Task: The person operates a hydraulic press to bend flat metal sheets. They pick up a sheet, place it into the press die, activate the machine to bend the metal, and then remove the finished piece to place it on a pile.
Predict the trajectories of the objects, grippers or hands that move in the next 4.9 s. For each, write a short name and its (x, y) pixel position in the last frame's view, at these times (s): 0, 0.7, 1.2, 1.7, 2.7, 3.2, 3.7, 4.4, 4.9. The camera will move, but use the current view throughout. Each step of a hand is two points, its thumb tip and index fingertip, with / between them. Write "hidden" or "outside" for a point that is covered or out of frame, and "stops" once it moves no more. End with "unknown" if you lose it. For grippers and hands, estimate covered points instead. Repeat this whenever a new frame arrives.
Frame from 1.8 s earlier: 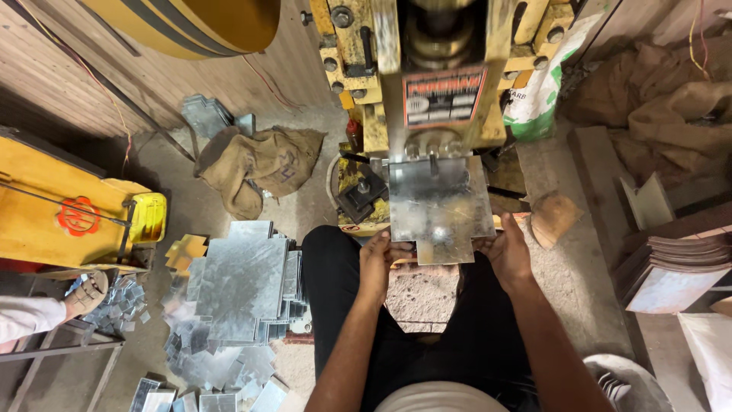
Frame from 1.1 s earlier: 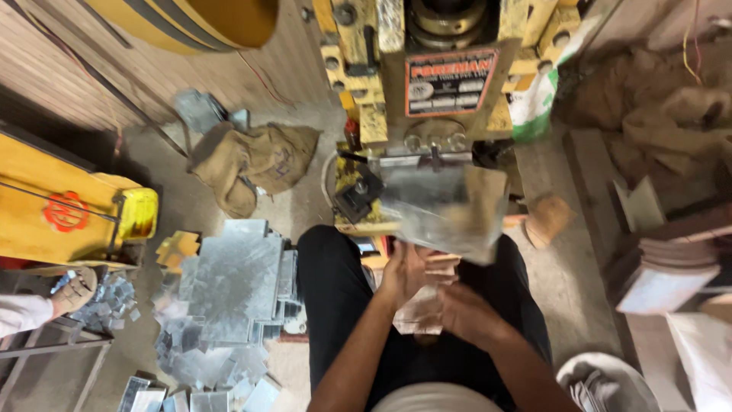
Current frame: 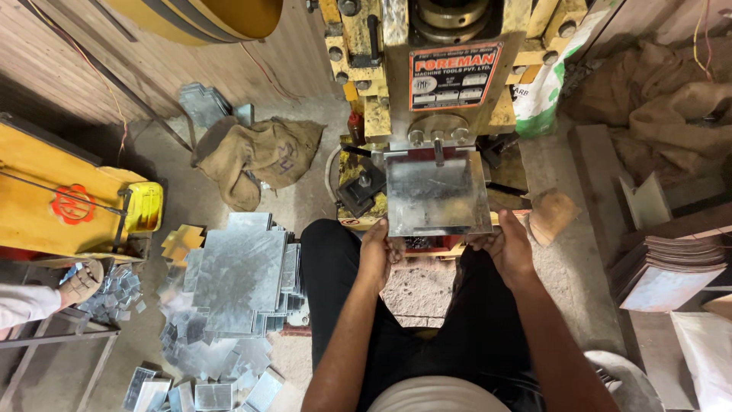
notched metal sheet: (436, 195) (464, 190) (434, 186) (435, 184) (443, 231) (434, 173) (433, 167) (433, 180) (361, 240)
left hand: (383, 221)/(396, 226) (405, 218)/(421, 212) (398, 211)/(393, 200) (412, 256)/(429, 253) (378, 210)/(401, 214) (404, 202)/(391, 180) (399, 197)/(381, 187) (401, 230)/(379, 193) (408, 238)/(405, 227)
right hand: (504, 211)/(481, 205) (493, 202)/(488, 196) (449, 221)/(444, 220) (448, 218)/(446, 218) (496, 219)/(483, 202) (459, 202)/(482, 170) (461, 196)/(483, 171) (482, 193)/(482, 177) (414, 247)/(398, 250)

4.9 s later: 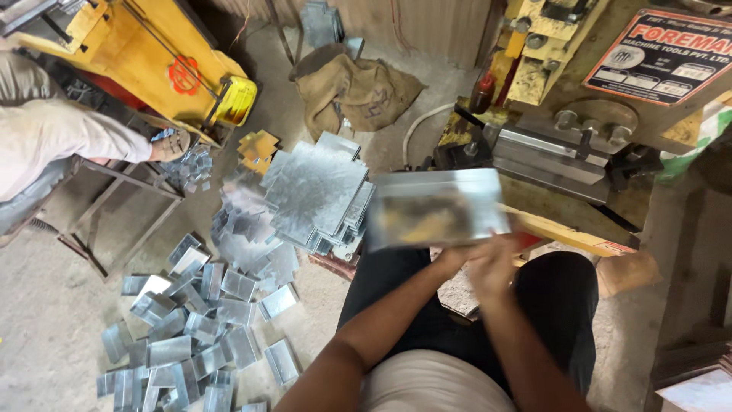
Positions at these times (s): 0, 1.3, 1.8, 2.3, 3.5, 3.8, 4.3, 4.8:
notched metal sheet: (313, 190) (315, 189) (523, 254) (532, 207) (550, 208) (534, 215) (536, 203) (534, 198)
left hand: (479, 228)/(480, 217) (309, 175)/(307, 169) (481, 243)/(475, 246) (481, 215)/(482, 222) (461, 192)/(499, 206) (500, 238)/(502, 222) (473, 220)/(477, 217) (463, 209)/(475, 216)
right hand: (497, 239)/(477, 234) (502, 272)/(486, 268) (586, 283)/(570, 257) (582, 238)/(594, 220) (590, 230)/(590, 218) (511, 316)/(496, 300) (567, 255)/(586, 235) (592, 242)/(577, 233)

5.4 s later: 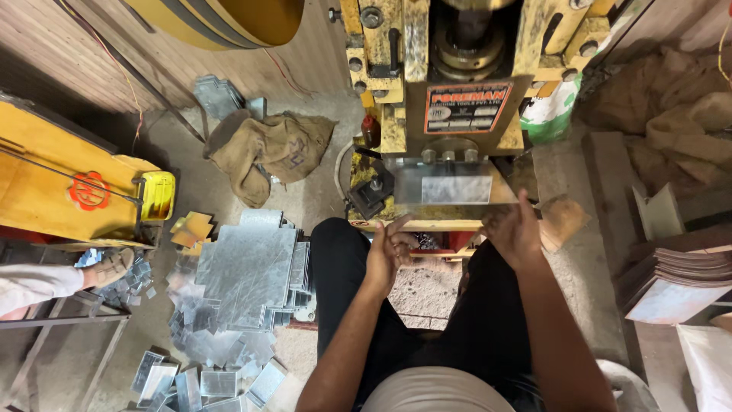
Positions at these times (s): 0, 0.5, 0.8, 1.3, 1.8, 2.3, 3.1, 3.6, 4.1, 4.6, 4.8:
notched metal sheet: (455, 187) (448, 179) (454, 205) (431, 190) (438, 191) (443, 172) (443, 231) (442, 176) (441, 172) (446, 173) (442, 201)
left hand: (377, 224)/(410, 225) (393, 215)/(426, 217) (415, 240)/(428, 236) (401, 221)/(388, 202) (426, 249)/(432, 244) (439, 228)/(438, 227) (386, 217)/(414, 222) (404, 211)/(394, 191) (401, 203)/(392, 192) (408, 208)/(391, 181) (407, 239)/(394, 213)
right hand: (519, 192)/(492, 202) (510, 190)/(500, 189) (468, 259)/(457, 249) (439, 230)/(434, 227) (447, 228)/(444, 229) (461, 231)/(452, 230) (482, 220)/(475, 209) (462, 206)/(491, 184) (469, 200)/(491, 181) (467, 199)/(489, 171) (490, 212)/(496, 199)

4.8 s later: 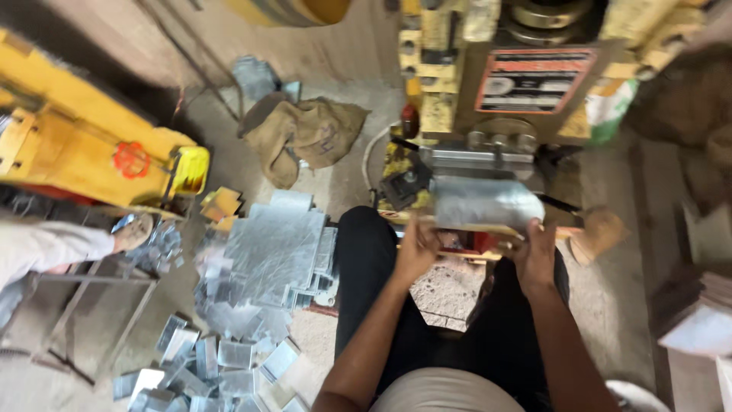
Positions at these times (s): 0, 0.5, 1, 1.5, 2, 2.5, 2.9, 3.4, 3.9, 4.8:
notched metal sheet: (483, 206) (334, 282) hidden hidden hidden hidden hidden hidden hidden hidden
notched metal sheet: (274, 247) (274, 247) (274, 247) (266, 233) (397, 259) (498, 299) (502, 232) (496, 212) (494, 204) (471, 196)
left hand: (441, 240)/(431, 212) (448, 260)/(450, 255) (270, 225)/(240, 218) (231, 223)/(213, 220) (376, 285)/(366, 303) (470, 318)/(455, 322) (432, 229)/(434, 227) (438, 235)/(445, 230) (432, 229)/(442, 222) (417, 218)/(444, 225)
right hand: (534, 223)/(540, 210) (395, 292)/(380, 293) (389, 293)/(373, 291) (457, 281)/(446, 278) (504, 251)/(480, 267) (527, 281)/(501, 275) (544, 249)/(532, 238) (537, 247)/(544, 223) (547, 231)/(542, 213) (537, 194)/(526, 191)

